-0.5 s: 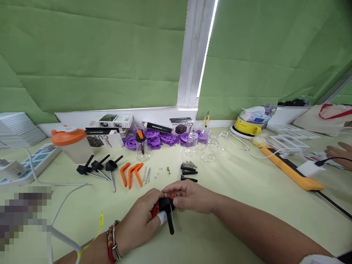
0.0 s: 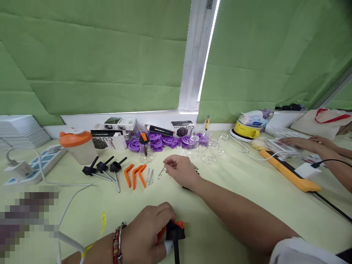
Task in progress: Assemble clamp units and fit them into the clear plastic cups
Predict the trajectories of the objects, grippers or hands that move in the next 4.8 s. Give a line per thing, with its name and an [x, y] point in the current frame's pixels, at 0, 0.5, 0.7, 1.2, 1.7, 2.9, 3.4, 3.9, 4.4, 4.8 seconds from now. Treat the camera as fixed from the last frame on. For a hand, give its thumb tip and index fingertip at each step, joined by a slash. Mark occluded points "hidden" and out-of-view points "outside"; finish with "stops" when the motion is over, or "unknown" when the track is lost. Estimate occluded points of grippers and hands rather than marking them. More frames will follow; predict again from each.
black clamp body with metal rod: [175, 232] [158, 198] [155, 187] [171, 156] [163, 167] [162, 170] [163, 168] [155, 171] [101, 160] [109, 160]
orange L-shaped clamp lever: [162, 233] [150, 210] [148, 201] [139, 176] [130, 175] [127, 175] [133, 169] [128, 174] stops
left hand: [162, 244]/[173, 230] [155, 208]/[156, 199] [157, 194]/[153, 188] [144, 170]/[139, 172] [133, 166]/[132, 169] [128, 170]/[128, 170] [134, 173]/[131, 174] [146, 182]/[149, 164] [102, 166]/[97, 157] [111, 166]/[106, 162]
right hand: [166, 167]/[162, 167] [153, 179]/[153, 181] [155, 170]/[154, 177] [173, 159]/[173, 152] [166, 169]/[165, 160] [166, 172]/[164, 163] [167, 169]/[166, 161] [161, 175]/[158, 162] [160, 177]/[157, 170] [168, 168]/[165, 165]

